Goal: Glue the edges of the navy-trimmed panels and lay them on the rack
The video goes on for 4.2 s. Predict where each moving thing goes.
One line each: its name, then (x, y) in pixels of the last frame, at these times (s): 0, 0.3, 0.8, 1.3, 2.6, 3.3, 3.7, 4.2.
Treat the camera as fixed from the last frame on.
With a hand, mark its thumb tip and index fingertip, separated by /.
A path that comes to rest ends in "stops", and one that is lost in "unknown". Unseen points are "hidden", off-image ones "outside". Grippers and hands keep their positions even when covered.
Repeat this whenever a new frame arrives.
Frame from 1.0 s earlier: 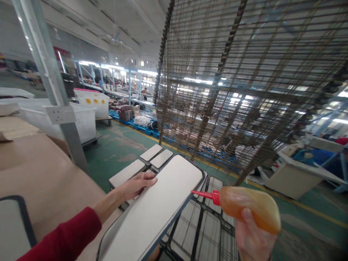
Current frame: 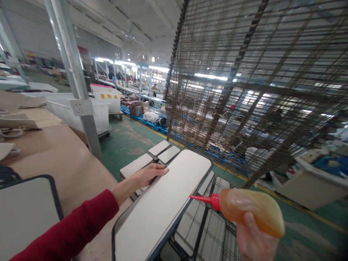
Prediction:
glue bottle with red nozzle: (248, 209) (249, 211) (245, 211) (241, 213) hidden (221, 225) (260, 183) (257, 194)
navy-trimmed white panel: (164, 202) (165, 202) (165, 201) (167, 200) (168, 189) (166, 179) (166, 194) (170, 191)
left hand: (172, 171)/(172, 176) (173, 170)/(172, 175) (173, 169)/(169, 173) (173, 169)/(171, 171) (172, 162)/(169, 165) (170, 157)/(164, 159) (174, 163)/(171, 165) (177, 163)/(175, 164)
right hand: (245, 207)/(255, 203) (244, 209)/(254, 203) (243, 212)/(254, 200) (240, 215)/(248, 202) unknown

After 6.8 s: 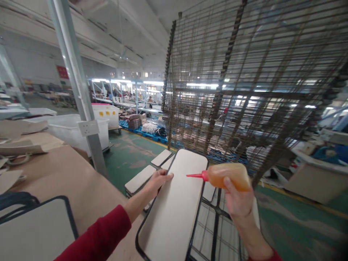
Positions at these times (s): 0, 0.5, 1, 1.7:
glue bottle with red nozzle: (227, 176) (215, 202) (218, 207) (259, 218)
navy-trimmed white panel: (175, 203) (176, 196) (183, 197) (214, 207)
left hand: (178, 175)/(172, 176) (179, 173)/(173, 174) (185, 175)/(180, 175) (212, 183)/(204, 183)
right hand: (225, 175)/(234, 167) (214, 202)/(228, 192) (214, 208)/(229, 195) (261, 219)/(269, 210)

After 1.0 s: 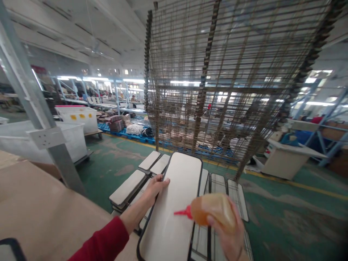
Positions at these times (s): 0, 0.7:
glue bottle with red nozzle: (211, 210) (249, 212)
navy-trimmed white panel: (174, 206) (207, 211)
left hand: (174, 180)/(168, 181) (203, 185)/(194, 185)
right hand: (207, 213)/(220, 196) (251, 213)/(256, 202)

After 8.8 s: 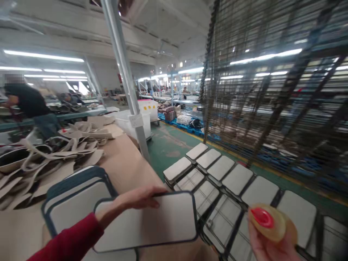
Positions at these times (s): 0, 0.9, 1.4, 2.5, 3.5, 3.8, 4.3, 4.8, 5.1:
navy-trimmed white panel: (147, 222) outside outside outside outside outside outside outside (251, 255)
left hand: (160, 214)/(167, 203) outside outside outside outside outside outside outside (308, 244)/(281, 233)

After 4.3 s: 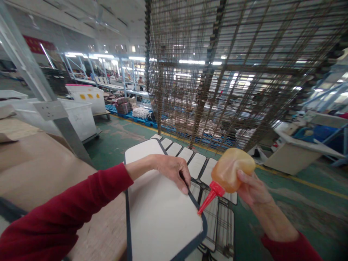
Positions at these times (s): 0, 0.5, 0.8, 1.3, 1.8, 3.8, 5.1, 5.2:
glue bottle with red nozzle: (232, 170) (240, 172) (246, 176) (238, 175) (226, 175) (236, 190) (214, 171) (213, 172)
navy-trimmed white panel: (160, 202) (155, 199) (151, 196) (149, 200) (141, 195) (140, 191) (143, 195) (143, 195)
left hand: (188, 199)/(189, 196) (184, 189)/(184, 188) (178, 176)/(174, 177) (170, 169)/(161, 174) (164, 166)/(155, 171) (156, 155)/(152, 161) (148, 162)/(150, 168) (147, 162)/(150, 167)
right hand: (237, 170)/(234, 163) (244, 174)/(242, 165) (248, 177)/(249, 166) (237, 175)/(244, 165) (225, 174)/(232, 166) (233, 189)/(243, 185) (213, 169)/(220, 166) (212, 170)/(219, 167)

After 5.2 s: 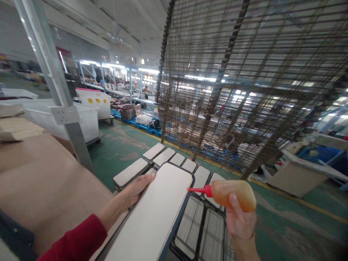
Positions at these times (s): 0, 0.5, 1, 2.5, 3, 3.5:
glue bottle with red nozzle: (232, 194) (228, 197) (226, 200) (231, 212) (230, 217) (227, 218)
navy-trimmed white panel: (153, 215) (149, 221) (145, 226) hidden hidden (154, 195)
right hand: (231, 192)/(237, 188) (228, 195)/(233, 190) (225, 198)/(229, 191) (229, 214)/(233, 201) (229, 220)/(233, 206) (225, 221)/(228, 207)

